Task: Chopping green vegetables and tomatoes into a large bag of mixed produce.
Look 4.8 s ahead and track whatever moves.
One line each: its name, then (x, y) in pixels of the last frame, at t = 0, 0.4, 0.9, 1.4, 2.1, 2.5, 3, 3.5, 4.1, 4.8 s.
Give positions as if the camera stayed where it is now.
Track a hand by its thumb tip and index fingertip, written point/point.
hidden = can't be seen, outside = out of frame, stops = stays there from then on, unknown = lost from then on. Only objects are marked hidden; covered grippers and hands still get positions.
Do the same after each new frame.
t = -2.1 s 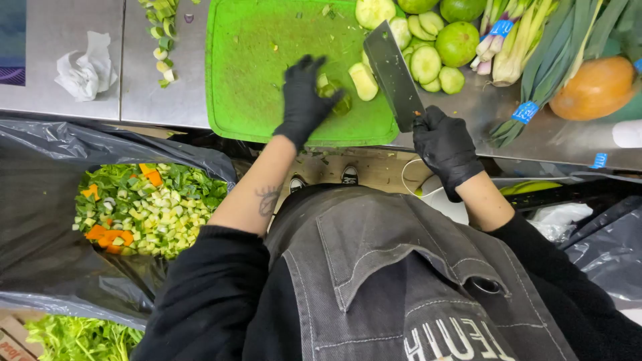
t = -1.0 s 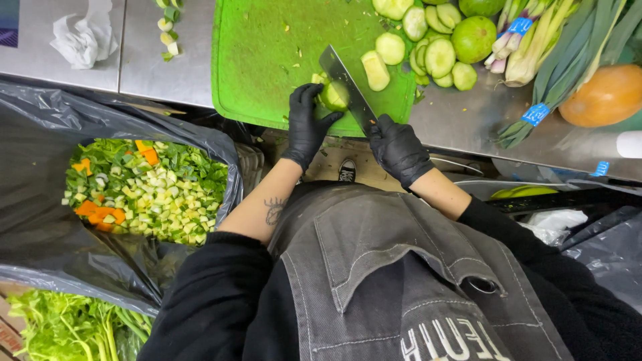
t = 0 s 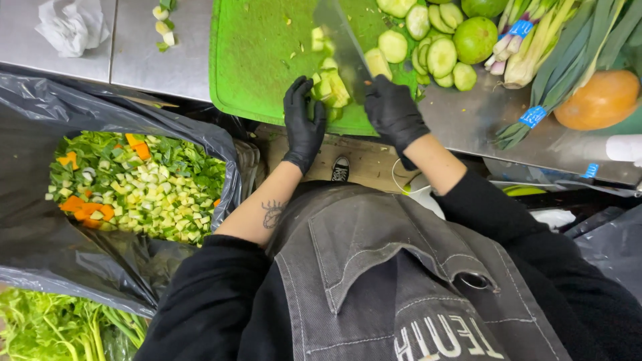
cleaver with black handle: (344, 50) (378, 84) (344, 75) (183, 135) (462, 36) (476, 62) (450, 66) (443, 84) (375, 69) (366, 70)
zucchini half: (330, 86) (339, 85) (338, 69) (107, 144) hidden hidden hidden hidden hidden hidden
zucchini half: (378, 64) (378, 64) (378, 64) (378, 64) (378, 64) (378, 64) (378, 64) (366, 65) (356, 81) (356, 81)
left hand: (319, 104)/(310, 81) (363, 113)/(325, 61) (358, 74)/(339, 44) (123, 123)/(70, 122) (354, 80)/(361, 70) (219, 86)/(234, 98) (334, 78)/(331, 47) (364, 75)/(348, 62) (351, 97)/(343, 89) (355, 97)/(339, 91)
right hand: (369, 94)/(369, 90) (390, 118)/(389, 124) (349, 112)/(348, 114) (242, 161)/(248, 153) (458, 92)/(451, 88) (472, 115)/(465, 118) (453, 114)/(450, 122) (448, 124)/(446, 135) (400, 118)/(401, 109) (391, 118)/(393, 110)

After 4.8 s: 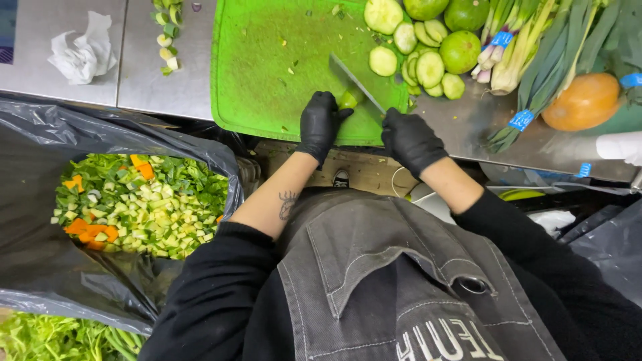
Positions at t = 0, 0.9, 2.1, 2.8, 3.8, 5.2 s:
cleaver with black handle: (358, 87) (389, 79) (360, 92) (388, 59) (335, 93) (194, 105)
zucchini half: (349, 98) (351, 101) (343, 91) (350, 90) (330, 100) (143, 112)
left hand: (350, 113)/(333, 108) (340, 119)/(347, 84) (351, 109)/(327, 77) (359, 105)/(350, 67) (334, 111)/(317, 90) (158, 104)/(124, 84)
right hand: (385, 132)/(387, 125) (415, 130)/(421, 127) (384, 136)/(389, 129) (407, 102)/(414, 106) (364, 133)/(369, 126) (250, 139)/(254, 140)

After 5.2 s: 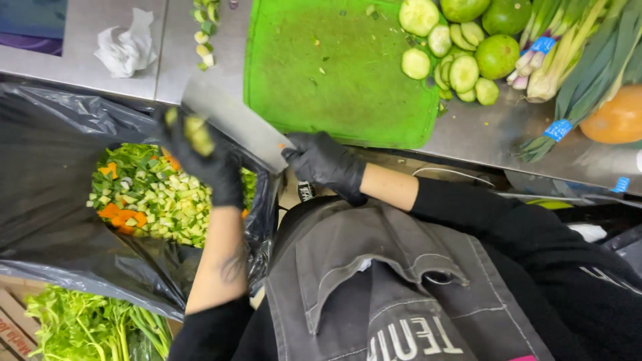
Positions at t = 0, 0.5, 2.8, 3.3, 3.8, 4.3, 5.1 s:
cleaver with black handle: (239, 122) (326, 73) (474, 96) (439, 88) (361, 84) (341, 85) (351, 81)
round green zucchini: hidden hidden hidden outside (333, 97) (334, 100) (333, 95)
left hand: (209, 121)/(183, 105) (194, 175)/(195, 171) unknown
right hand: (286, 152)/(290, 153) (347, 123)/(343, 124) (467, 143)/(462, 156) (444, 143)/(446, 144) (390, 135)/(395, 130) (365, 132)/(370, 127) (370, 126)/(371, 121)

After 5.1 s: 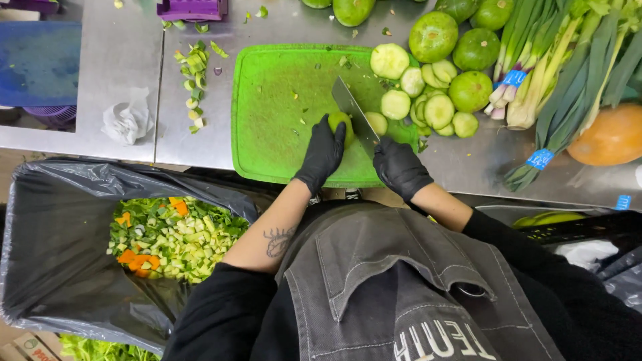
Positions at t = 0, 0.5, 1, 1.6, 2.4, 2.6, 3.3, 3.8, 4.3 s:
cleaver with black handle: (356, 113) (362, 121) (356, 109) (347, 123) (362, 100) (346, 115) (332, 133) (351, 108) (382, 114)
zucchini end slice: (375, 124) (375, 124) (371, 114) (402, 96) stops
left hand: (343, 124)/(326, 112) (352, 133)/(320, 115) (337, 138)/(311, 120) (337, 140)/(325, 139) (334, 145)/(320, 134) (333, 149)/(325, 138) (334, 152)/(326, 150) (332, 153)/(328, 146) (340, 141)/(341, 106)
right hand: (378, 152)/(378, 148) (389, 163)/(392, 157) (382, 146)/(383, 141) (375, 158)/(377, 152) (387, 140)/(390, 137) (375, 153)/(376, 150) (364, 168)/(369, 161) (381, 159)/(380, 152) (404, 152)/(410, 153)

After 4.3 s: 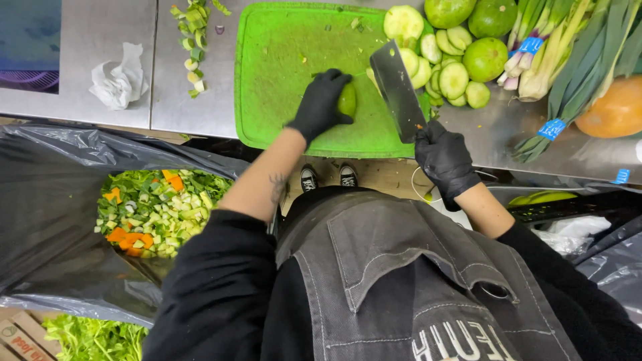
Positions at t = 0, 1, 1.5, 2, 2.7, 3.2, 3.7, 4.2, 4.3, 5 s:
cleaver with black handle: (398, 91) (343, 89) (336, 83) (379, 81) (328, 99) (325, 72) (367, 105) (293, 72) (240, 99) (368, 47)
round green zucchini: (346, 99) (341, 100) (341, 105) (339, 103) (325, 112) (327, 118) (334, 105) (298, 94) (248, 112) hidden
zucchini half: (373, 78) (373, 78) (373, 78) (373, 78) (373, 78) (373, 78) (373, 78) (373, 78) (373, 78) (367, 97)
left hand: (349, 119)/(353, 80) (345, 115)/(326, 93) (345, 117)/(326, 94) (350, 118)/(331, 83) (333, 125)/(310, 104) (343, 140)/(310, 108) (359, 124)/(317, 71) (314, 95)/(281, 72) (266, 110)/(225, 92) (311, 98)/(312, 83)
right hand: (419, 134)/(424, 136) (372, 131)/(377, 123) (365, 123)/(368, 116) (400, 122)/(407, 125) (361, 139)/(363, 132) (355, 116)/(357, 110) (383, 137)/(379, 140) (319, 138)/(310, 131) (287, 153)/(272, 138) (386, 97)/(381, 99)

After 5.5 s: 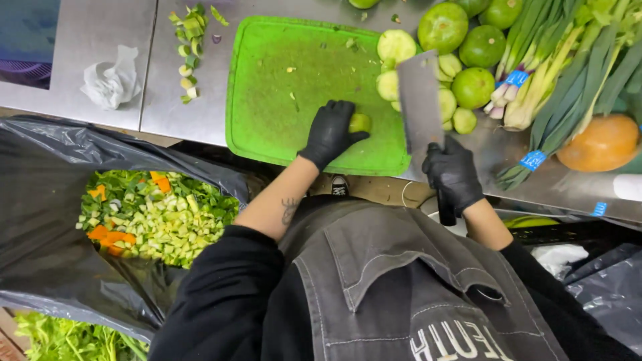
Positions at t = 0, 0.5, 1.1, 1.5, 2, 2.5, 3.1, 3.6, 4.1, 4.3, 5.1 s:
cleaver with black handle: (421, 106) (360, 116) (351, 113) (339, 119) (341, 124) (397, 109) (405, 117) (405, 119) (402, 122) stops
zucchini half: (358, 123) (339, 121) (336, 120) (338, 119) (341, 117) (343, 122) stops
left hand: (365, 135)/(353, 111) (337, 137)/(328, 125) (334, 138)/(326, 134) (330, 136)/(326, 133) (330, 135)/(327, 132) (337, 119)/(330, 114) (336, 120)/(331, 116) (334, 121)/(329, 118) (332, 121)/(332, 118) (328, 121)/(330, 117) (323, 119)/(326, 115)
right hand: (430, 148)/(428, 148) (387, 152)/(389, 147) (376, 154)/(380, 149) (367, 159)/(372, 151) (369, 164)/(372, 157) (413, 152)/(418, 153) (421, 159)/(424, 160) stops

